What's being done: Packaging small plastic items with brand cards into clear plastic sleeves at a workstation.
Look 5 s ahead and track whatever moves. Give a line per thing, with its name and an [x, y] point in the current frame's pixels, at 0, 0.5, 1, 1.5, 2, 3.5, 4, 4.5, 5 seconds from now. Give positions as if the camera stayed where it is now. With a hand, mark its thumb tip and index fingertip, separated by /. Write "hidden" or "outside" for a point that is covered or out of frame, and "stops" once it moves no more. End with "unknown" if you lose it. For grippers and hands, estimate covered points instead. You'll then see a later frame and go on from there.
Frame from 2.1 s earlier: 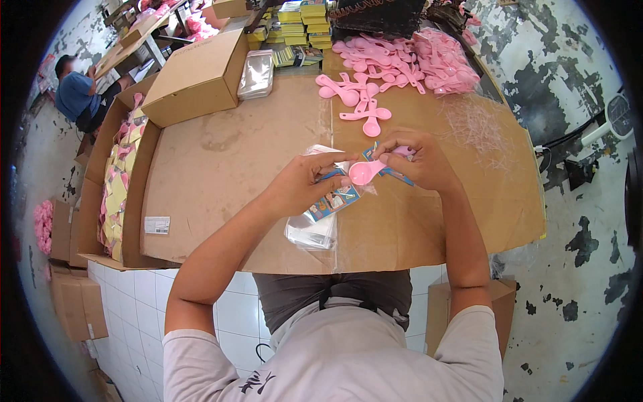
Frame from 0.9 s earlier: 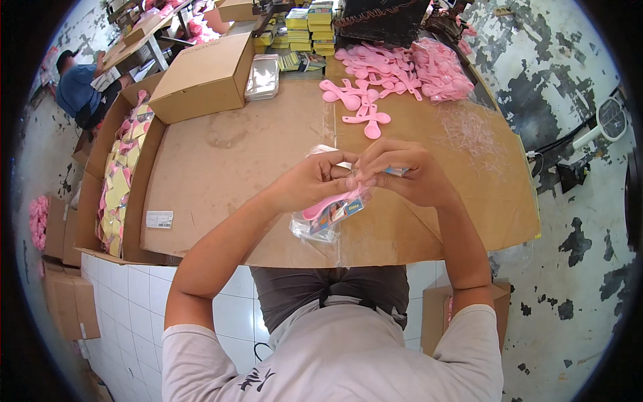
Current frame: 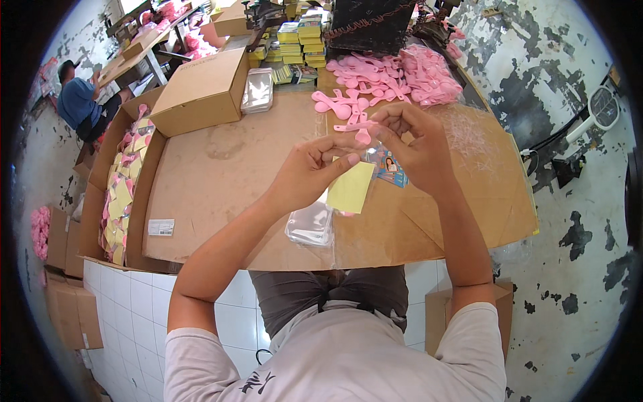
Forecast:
pink plastic measuring spoon: [351, 193] [345, 198] [339, 202] [339, 211] [344, 189] [353, 191] [353, 195] [353, 190] [308, 183]
clear plastic sleeve with blue and yellow card: [351, 185] [344, 192] [341, 188] [345, 200] [344, 183] [351, 186] [351, 188] [350, 181] [302, 171]
left hand: [357, 162]/[361, 144] [355, 173]/[356, 139] [349, 162]/[354, 142] [352, 179]/[352, 150] [344, 159]/[350, 147] [337, 166]/[344, 159] [337, 167]/[345, 161] [335, 164]/[344, 153] [277, 168]/[278, 157]
right hand: [375, 132]/[375, 126] [366, 146]/[367, 134] [429, 142]/[427, 141] [364, 154]/[364, 140] [473, 133]/[474, 124] [370, 163]/[363, 160] [367, 170]/[364, 164] [363, 179]/[352, 153] [386, 152]/[384, 139]

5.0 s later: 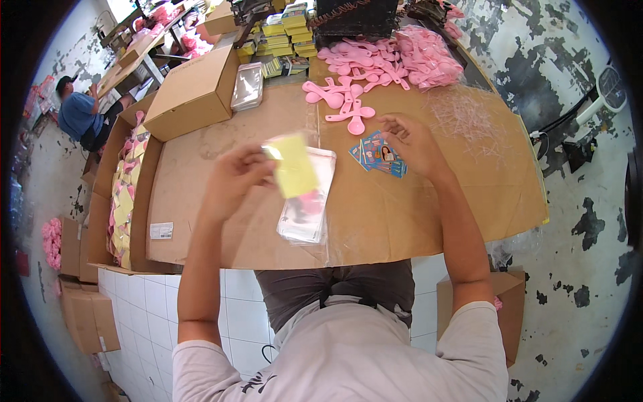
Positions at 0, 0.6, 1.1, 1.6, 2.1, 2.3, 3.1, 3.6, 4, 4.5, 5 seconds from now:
blue picture card with yellow back: [387, 155] [389, 153] [384, 145] [356, 139] [338, 167] [328, 181] [315, 185] [321, 194] [319, 197] [338, 160] [339, 182]
clear plastic sleeve: [307, 198] [307, 198] [308, 189] [307, 183] [322, 182] [325, 183] [311, 188] [318, 194] [314, 193] [337, 154] [337, 175]
pink plastic measuring spoon: [352, 115] [352, 115] [352, 115] [352, 115] [352, 115] [352, 115] [355, 133] [343, 158] [323, 196] [365, 148] [353, 174]
left hand: [266, 165]/[268, 153] [283, 162]/[277, 162] [298, 166]/[292, 166] [321, 164]/[316, 139] [333, 181]/[334, 148] [330, 176]/[331, 144] [327, 167]/[327, 142] [332, 169]/[336, 155] [330, 171]/[336, 148] [346, 168]/[349, 125] [354, 155]/[360, 140]
right hand: [382, 140]/[380, 126] [398, 149]/[397, 135] [394, 138]/[392, 132] [368, 136]/[364, 130] [348, 158]/[347, 146] [347, 160]/[344, 161] [357, 127]/[352, 102] [354, 141]/[354, 116] [352, 160]/[336, 154] [372, 133]/[368, 125] [353, 142]/[354, 127]

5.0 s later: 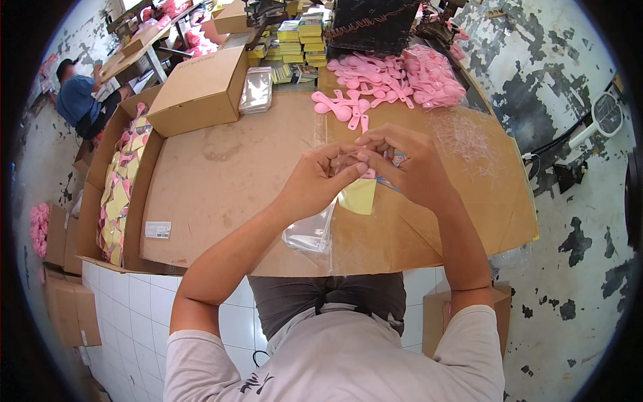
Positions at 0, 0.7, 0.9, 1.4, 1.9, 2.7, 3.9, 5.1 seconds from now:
blue picture card with yellow back: [359, 195] [350, 189] [349, 193] [344, 198] [345, 187] [350, 185] [350, 188] [274, 153]
clear plastic sleeve: [359, 188] [351, 183] [351, 186] [345, 193] [346, 181] [350, 182] [350, 188] [274, 154]
pink plastic measuring spoon: [362, 187] [346, 196] [346, 202] hidden hidden [351, 187] [348, 194] [277, 166]
left hand: [364, 169]/[369, 155] [353, 167]/[361, 154] [351, 166]/[358, 161] [344, 172]/[346, 146] [344, 165]/[350, 150] [337, 151]/[346, 151] [330, 166]/[341, 160] [243, 159]/[242, 143]
right hand: [365, 156]/[367, 142] [380, 146]/[378, 132] [380, 140]/[378, 128] [358, 155]/[358, 143] [432, 130]/[431, 127] [360, 166]/[354, 159] [373, 166]/[366, 164] [389, 158]/[385, 141]

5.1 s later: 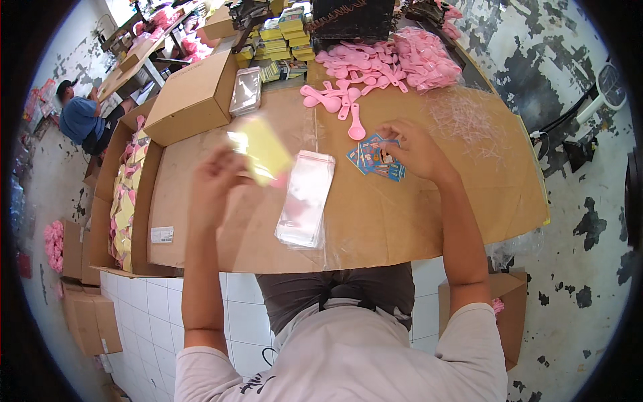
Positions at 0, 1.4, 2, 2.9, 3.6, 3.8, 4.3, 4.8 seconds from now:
blue picture card with yellow back: [385, 156] [330, 188] [327, 195] [354, 158] [319, 190] [321, 189] [324, 191] [327, 195]
clear plastic sleeve: [305, 199] [299, 187] [299, 185] [301, 190] [310, 192] [311, 192] [314, 194] [319, 195]
pink plastic measuring spoon: [356, 124] [356, 124] [356, 124] [356, 124] [356, 124] [358, 124] [360, 134] [333, 169]
left hand: [233, 160]/[232, 145] [303, 163]/[300, 152] [295, 155]/[293, 154] [320, 165]/[320, 148] [324, 173]/[327, 151] [325, 170]/[328, 153] [329, 174]/[332, 153] [330, 173]/[335, 157]
right hand: [383, 146]/[379, 128] [342, 186]/[340, 178] [342, 194]/[332, 181] [361, 150]/[357, 128] [350, 140]/[346, 140] [357, 119]/[362, 107] [360, 128]/[365, 97] [351, 140]/[351, 119]

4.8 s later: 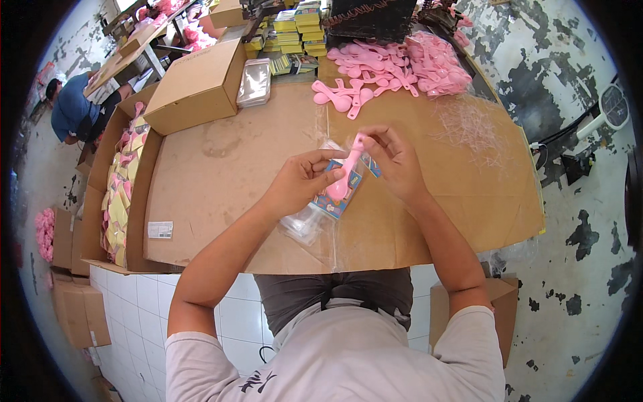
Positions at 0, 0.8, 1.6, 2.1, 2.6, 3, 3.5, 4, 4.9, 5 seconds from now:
blue picture card with yellow back: [338, 196] [364, 175] [343, 204] [342, 195] [345, 188] [350, 181] [352, 187] [352, 184] hidden hidden
clear plastic sleeve: [336, 197] [363, 166] [344, 198] [342, 187] [346, 183] [350, 180] [352, 187] [352, 185] hidden hidden
pink plastic measuring spoon: [347, 170] hidden [334, 213] [338, 207] [344, 196] [348, 187] [351, 194] [353, 194] hidden hidden
left hand: [342, 174]/[346, 158] [347, 179]/[355, 146] [345, 174]/[349, 147] [334, 160]/[343, 140] [332, 153]/[340, 141] [336, 163]/[343, 154] [330, 165]/[340, 160] [334, 169]/[341, 156] [119, 158]/[113, 151] [138, 153]/[132, 140]
right hand: [366, 142]/[367, 120] [373, 153]/[375, 141] [361, 147]/[362, 138] [477, 129]/[474, 119] [370, 169]/[363, 148] [367, 163]/[359, 154] [376, 161]/[368, 161] [367, 178]/[363, 155] [476, 133]/[467, 121] [479, 136]/[468, 122]

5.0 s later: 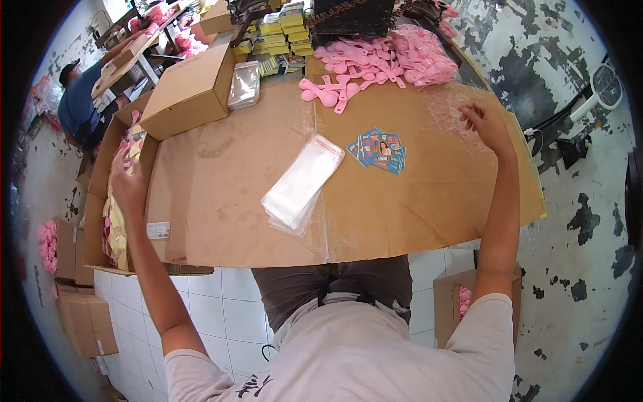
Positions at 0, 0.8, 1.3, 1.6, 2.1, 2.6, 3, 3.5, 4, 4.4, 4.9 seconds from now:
blue picture card with yellow back: [384, 150] [384, 150] [384, 148] [382, 143] [357, 130] [357, 134] [337, 169] [321, 174] [320, 181] [320, 179] [325, 184]
small bunch of pink measuring spoons: [329, 93] [329, 93] [329, 93] [329, 93] hidden hidden hidden hidden [320, 95] [360, 107] [366, 106]
pink plastic measuring spoon: hidden hidden hidden hidden hidden hidden hidden hidden hidden [370, 106] [370, 141]
left hand: [134, 157]/[128, 145] [311, 153]/[302, 136] [307, 153]/[300, 146] [306, 147]/[303, 143] [317, 152]/[320, 139] [322, 156]/[320, 139] [332, 165]/[331, 141] [324, 154]/[323, 137] [327, 160]/[328, 140] [328, 162]/[329, 142] [332, 163]/[337, 149]
right hand: [468, 123]/[457, 110] [462, 117]/[457, 103] [391, 154]/[388, 138] [392, 145]/[390, 125] [371, 126]/[367, 120] [366, 126]/[362, 122] [345, 153]/[339, 141] [343, 125]/[339, 121] [317, 101]/[315, 87] [363, 107]/[361, 93] [376, 145]/[378, 135]

